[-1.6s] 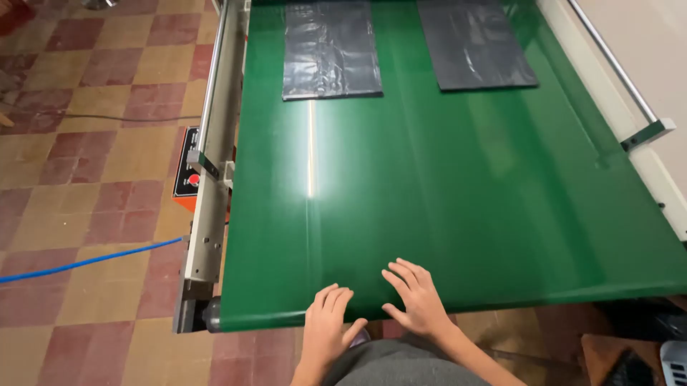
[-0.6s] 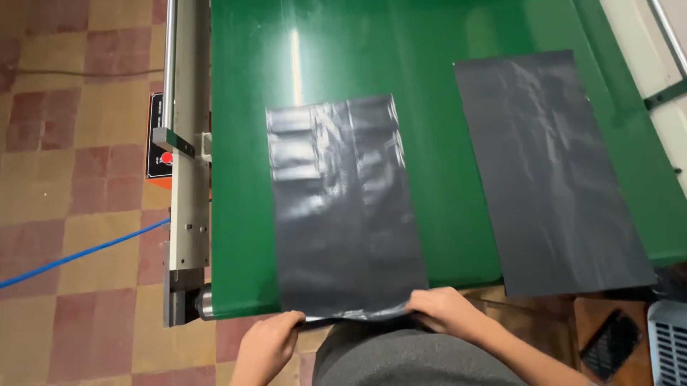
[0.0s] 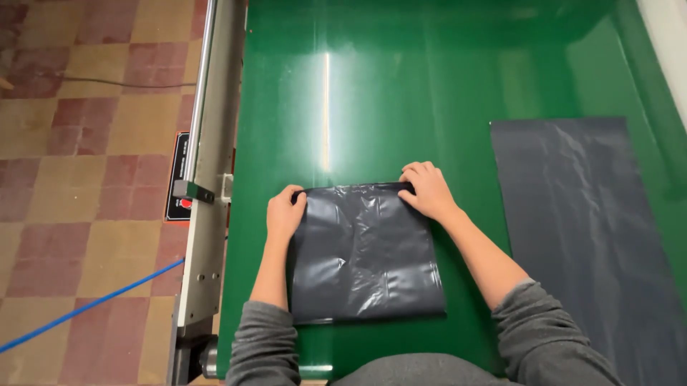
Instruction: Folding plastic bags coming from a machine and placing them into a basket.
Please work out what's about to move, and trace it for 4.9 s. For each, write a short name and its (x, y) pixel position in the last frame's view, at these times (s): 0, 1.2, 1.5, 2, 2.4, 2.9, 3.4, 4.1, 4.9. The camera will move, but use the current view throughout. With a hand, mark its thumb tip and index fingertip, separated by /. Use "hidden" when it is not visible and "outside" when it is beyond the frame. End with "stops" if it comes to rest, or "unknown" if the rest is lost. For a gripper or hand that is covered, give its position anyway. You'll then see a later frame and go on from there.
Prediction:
black plastic bag: (365, 252) (362, 276) (363, 266) (371, 260) (377, 289) stops
black plastic bag: (585, 241) (585, 241) (585, 241) (585, 241) (585, 241) outside outside (652, 230) outside
left hand: (304, 192)/(301, 187) (318, 317)/(313, 305) (322, 318)/(322, 315) (350, 245)/(335, 251) (371, 281)/(351, 275) outside (551, 219)/(557, 232) (562, 220)/(542, 200) (531, 316)/(534, 306)
right hand: (401, 190)/(404, 180) (411, 308)/(408, 303) (348, 329)/(335, 308) (392, 284)/(388, 278) outside/(499, 374) outside/(673, 376) outside (605, 186)/(604, 177) (605, 338)/(602, 306)

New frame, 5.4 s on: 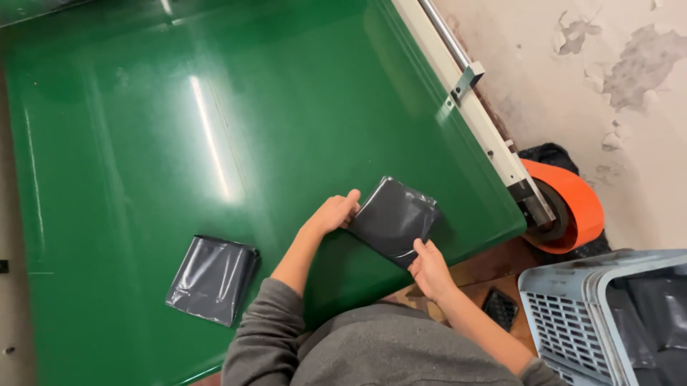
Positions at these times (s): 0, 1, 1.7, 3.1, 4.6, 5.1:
black plastic bag: (213, 279) (236, 272) (233, 284) outside hidden hidden
black plastic bag: (394, 220) (229, 260) (225, 279) outside hidden hidden
left hand: (356, 193)/(358, 215) (180, 265)/(167, 259) (206, 266)/(192, 261) (364, 321)/(364, 298) (205, 370)/(174, 329) (194, 374)/(162, 331)
right hand: (413, 244)/(407, 248) (243, 274)/(247, 264) (225, 289)/(247, 260) outside (243, 352)/(224, 303) (242, 352)/(226, 305)

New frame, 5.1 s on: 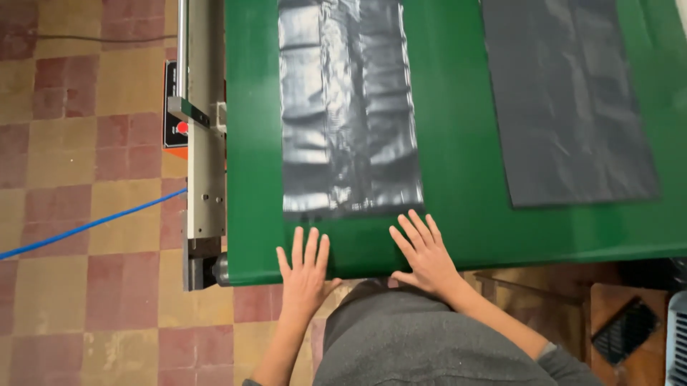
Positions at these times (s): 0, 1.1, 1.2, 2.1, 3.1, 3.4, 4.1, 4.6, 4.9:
black plastic bag: (347, 105) (348, 174) (351, 170) (349, 199) (352, 198) (366, 217) (397, 220) stops
black plastic bag: (569, 96) (569, 96) (569, 96) (569, 96) (569, 96) (569, 96) outside (603, 116) (639, 98)
left hand: (341, 282)/(325, 235) (285, 122)/(280, 117) (297, 127)/(283, 111) (304, 228)/(291, 207) (328, 190)/(317, 197) (419, 243)/(409, 219) (622, 271)/(628, 265) (497, 91)/(482, 99) (534, 90)/(515, 73)
right hand: (392, 277)/(391, 228) (369, 118)/(371, 101) (372, 118)/(374, 104) (386, 224)/(382, 221) (380, 208)/(375, 216) (487, 300)/(477, 289) outside (609, 86)/(624, 72) (585, 85)/(590, 66)

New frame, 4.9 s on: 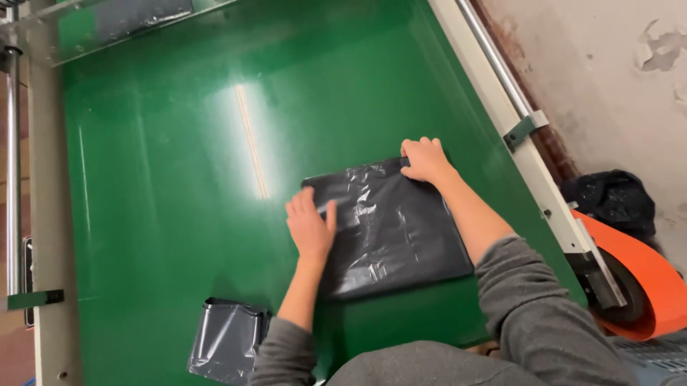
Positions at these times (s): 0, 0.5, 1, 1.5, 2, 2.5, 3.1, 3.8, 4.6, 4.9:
black plastic bag: (228, 341) (228, 341) (228, 341) (228, 341) (228, 341) (253, 348) (226, 353) outside outside hidden
black plastic bag: (389, 228) (384, 262) (393, 272) (416, 276) (431, 293) (251, 336) (233, 337) outside outside outside
left hand: (332, 201)/(311, 189) (289, 246)/(329, 242) (350, 317)/(349, 313) (385, 245)/(375, 270) (413, 275)/(403, 269) (208, 351)/(197, 346) (209, 343)/(192, 333) outside outside outside
right hand: (403, 168)/(404, 150) (439, 278)/(434, 275) (400, 324)/(387, 301) (437, 298)/(431, 297) (451, 298)/(447, 292) (267, 356)/(271, 329) (234, 380)/(250, 331) outside outside outside

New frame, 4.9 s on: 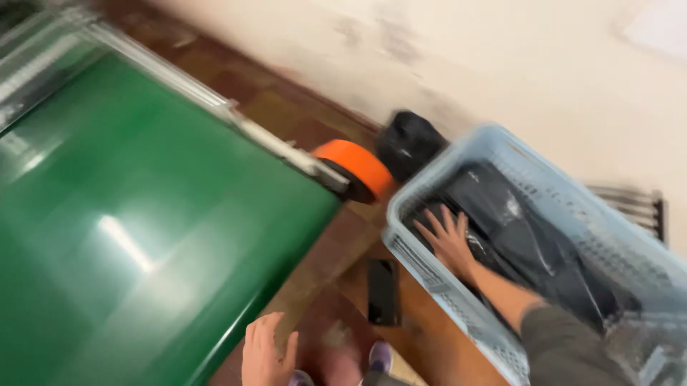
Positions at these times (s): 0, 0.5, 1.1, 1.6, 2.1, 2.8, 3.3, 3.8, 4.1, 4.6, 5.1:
black plastic bag: hidden outside outside outside outside (79, 344) (30, 368) (36, 376) (58, 362) (110, 348) (142, 361)
left hand: (291, 331)/(275, 310) outside outside outside outside (4, 342)/(6, 339) outside/(38, 356) outside outside (65, 358)/(74, 369) (176, 359)/(153, 332)
right hand: (425, 248)/(416, 221) (467, 217)/(468, 201) outside/(108, 365) outside/(98, 358) (149, 384)/(141, 379) (91, 289)/(81, 274) (78, 328)/(63, 328) (110, 362)/(98, 362) outside (123, 344)/(120, 348) (268, 336)/(263, 335)

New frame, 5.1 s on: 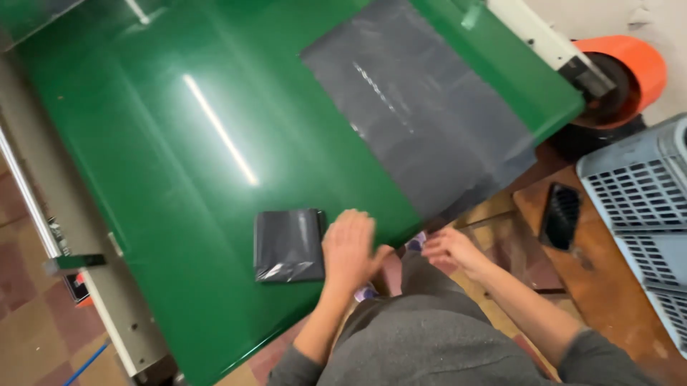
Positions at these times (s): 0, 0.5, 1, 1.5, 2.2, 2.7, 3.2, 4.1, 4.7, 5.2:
black plastic bag: (289, 246) (289, 246) (289, 246) (289, 246) (289, 246) (289, 246) (289, 246) (312, 222) (299, 244) (514, 241)
black plastic bag: (419, 113) (460, 100) (398, 64) (395, 86) (411, 66) (433, 90) (442, 96) (298, 216) (310, 236) (576, 244)
left hand: (385, 249)/(366, 219) (483, 206)/(489, 195) (334, 55)/(327, 61) (366, 65)/(351, 66) (392, 125)/(374, 105) (435, 116)/(428, 128) (412, 90)/(401, 89) (278, 215)/(265, 220) (290, 229)/(282, 221) (570, 238)/(600, 218)
right hand: (435, 243)/(426, 240) (543, 190)/(545, 174) (431, 10)/outside (402, 30)/(395, 22) (464, 77)/(459, 72) (439, 147)/(427, 142) (460, 116)/(463, 117) (314, 220)/(314, 206) (319, 244)/(319, 192) (564, 239)/(569, 216)

